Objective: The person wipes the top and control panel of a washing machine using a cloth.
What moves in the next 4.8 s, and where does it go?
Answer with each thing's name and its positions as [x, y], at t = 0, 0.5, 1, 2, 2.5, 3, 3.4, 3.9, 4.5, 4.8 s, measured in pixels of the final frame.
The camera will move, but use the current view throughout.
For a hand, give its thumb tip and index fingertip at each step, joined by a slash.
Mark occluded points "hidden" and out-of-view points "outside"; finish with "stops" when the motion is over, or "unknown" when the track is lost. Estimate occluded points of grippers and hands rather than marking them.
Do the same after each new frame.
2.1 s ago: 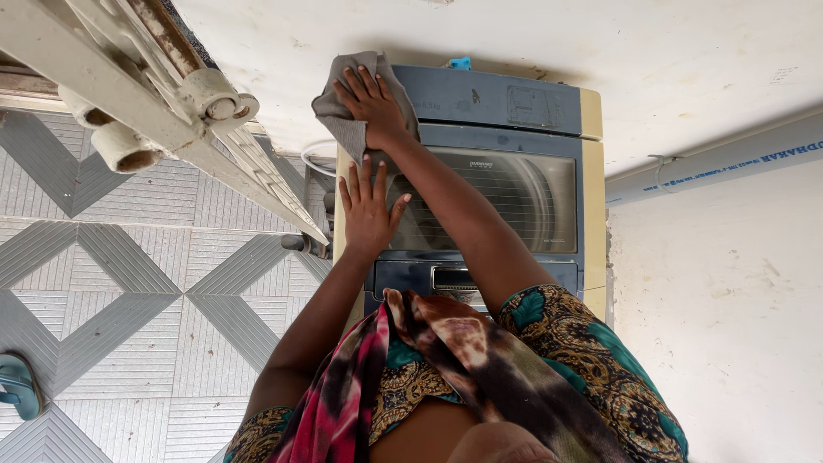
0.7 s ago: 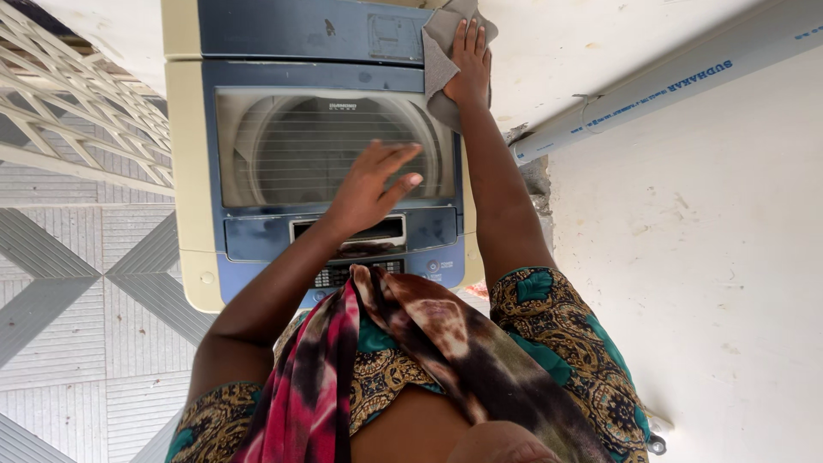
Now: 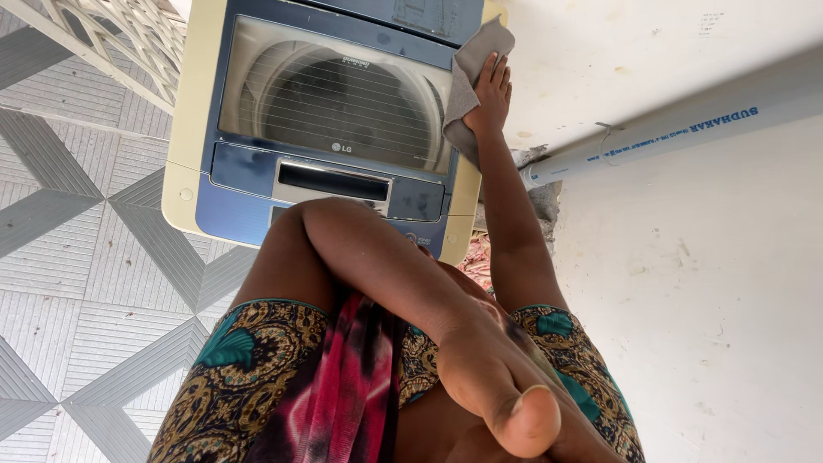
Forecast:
grey cleaning cloth: [476, 90] [470, 88] [476, 154] [464, 147] [447, 85] [367, 60] [306, 43] [273, 38] stops
left hand: [493, 421]/outside [501, 375]/[566, 383] [427, 200]/[419, 162] [376, 181]/[361, 150] [368, 176]/[357, 146] [318, 146]/[305, 125] [276, 133]/[258, 110] [279, 137]/[259, 109] [285, 127]/[264, 96] [290, 126]/[268, 95]
right hand: [453, 80]/[496, 50] [457, 73]/[484, 44] [452, 158]/[489, 121] [442, 149]/[463, 117] [419, 70]/[449, 39] [333, 49]/[362, 10] [269, 39]/outside [232, 31]/outside [233, 37]/outside [237, 26]/outside

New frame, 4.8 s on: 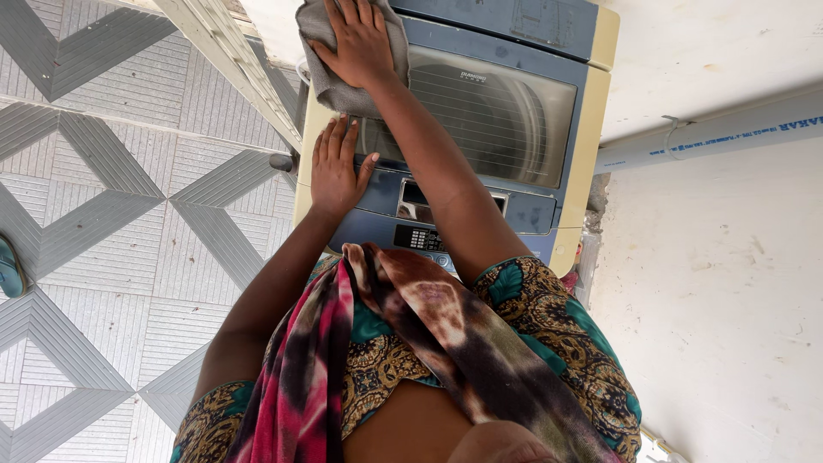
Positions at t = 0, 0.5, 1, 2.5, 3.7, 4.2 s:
grey cleaning cloth: [352, 54] [400, 62] [475, 73] [524, 82] [534, 219] [496, 253]
left hand: [375, 154]/[352, 122] [361, 153]/[341, 130] [417, 179]/[398, 154] [416, 187]/[399, 157] [449, 217]/[435, 187] [448, 237]/[437, 208]
right hand: [313, 43]/outside [365, 46]/[388, 4] [447, 51]/[474, 23] [512, 45]/[539, 42] [521, 202]/[555, 178] [470, 244]/[505, 217]

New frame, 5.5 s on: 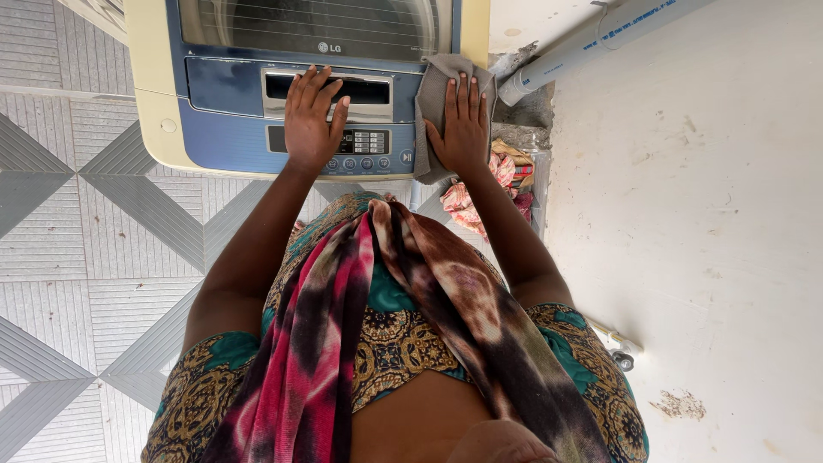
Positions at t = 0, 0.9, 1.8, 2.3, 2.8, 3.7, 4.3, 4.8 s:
grey cleaning cloth: [454, 118] [349, 96] [286, 85] [217, 76] [189, 74] [202, 91] outside outside
left hand: [345, 99]/[338, 85] [321, 76]/[316, 63] [350, 101]/[320, 50] [287, 83]/[248, 33] [258, 67]/[216, 18] [273, 95]/[227, 38] outside outside
right hand: [426, 120]/[455, 80] [325, 116]/[338, 59] [346, 93]/[353, 61] [338, 102]/[350, 62] [379, 109]/[397, 69] [335, 109]/[363, 67] [313, 79]/[334, 38] [309, 75]/[329, 38]

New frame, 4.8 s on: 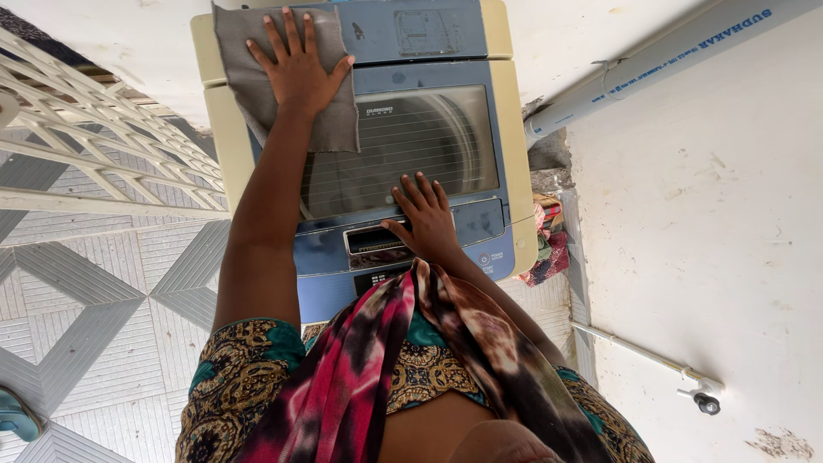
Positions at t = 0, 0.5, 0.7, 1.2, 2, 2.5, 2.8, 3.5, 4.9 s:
grey cleaning cloth: [288, 75] [404, 59] [439, 57] [457, 80] [486, 230] [477, 213] [466, 171] [429, 68] [292, 25]
left hand: [349, 59]/[304, 15] [461, 61]/[433, 12] [496, 60]/[475, 10] [514, 77]/[496, 29] [530, 266]/[537, 227] [521, 240]/[531, 201] [504, 186]/[513, 143] [465, 72]/[467, 26] [287, 5]/outside
right hand: [385, 226]/[397, 190] [431, 217]/[445, 189] [442, 222]/[460, 191] [468, 223]/[484, 192] [523, 223]/[526, 200] [511, 229]/[512, 198] [484, 192]/[496, 159] [441, 73]/[451, 40] outside

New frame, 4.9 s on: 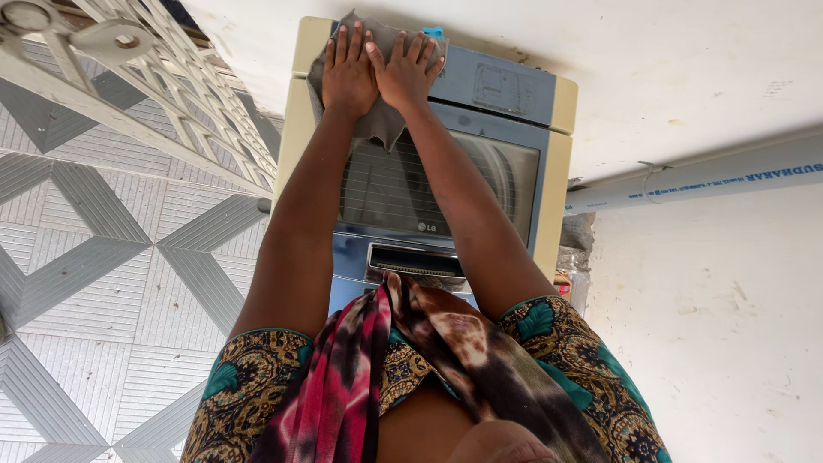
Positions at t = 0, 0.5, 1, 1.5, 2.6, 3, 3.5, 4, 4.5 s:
grey cleaning cloth: [375, 77] [341, 84] [343, 113] [352, 157] [378, 128] [388, 93] [389, 91] [378, 119] [340, 202]
left hand: [377, 61]/[368, 31] [342, 66]/[326, 36] [345, 106]/[326, 78] [352, 159]/[327, 129] [379, 126]/[364, 94] [387, 87]/[374, 55] [389, 77]/[375, 47] [377, 116]/[362, 84] [336, 202]/[321, 172]
right hand: [371, 50]/[403, 31] [338, 55]/[359, 30] [342, 97]/[356, 67] [347, 149]/[362, 112] [382, 120]/[390, 93] [392, 81]/[399, 57] [391, 72]/[399, 48] [381, 110]/[387, 84] [337, 195]/[342, 164]

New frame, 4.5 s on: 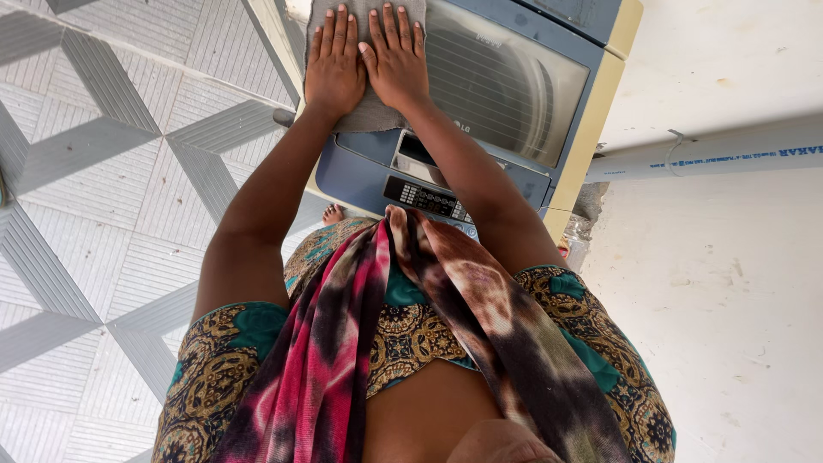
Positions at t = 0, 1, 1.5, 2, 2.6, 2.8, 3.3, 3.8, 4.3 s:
grey cleaning cloth: [365, 59] [338, 165] [411, 184] [488, 193] [520, 104] [529, 70] [550, 6] [557, 7] [521, 50]
left hand: [362, 56]/[350, 15] [337, 174]/[319, 143] [410, 199]/[402, 162] [478, 221]/[487, 184] [526, 110]/[534, 74] [536, 73]/[545, 35] outside outside [522, 47]/[528, 6]
right hand: [363, 49]/[374, 15] [335, 171]/[338, 134] [411, 196]/[420, 162] [481, 209]/[497, 182] [530, 102]/[549, 75] [539, 66]/[559, 39] outside outside [526, 42]/[545, 15]

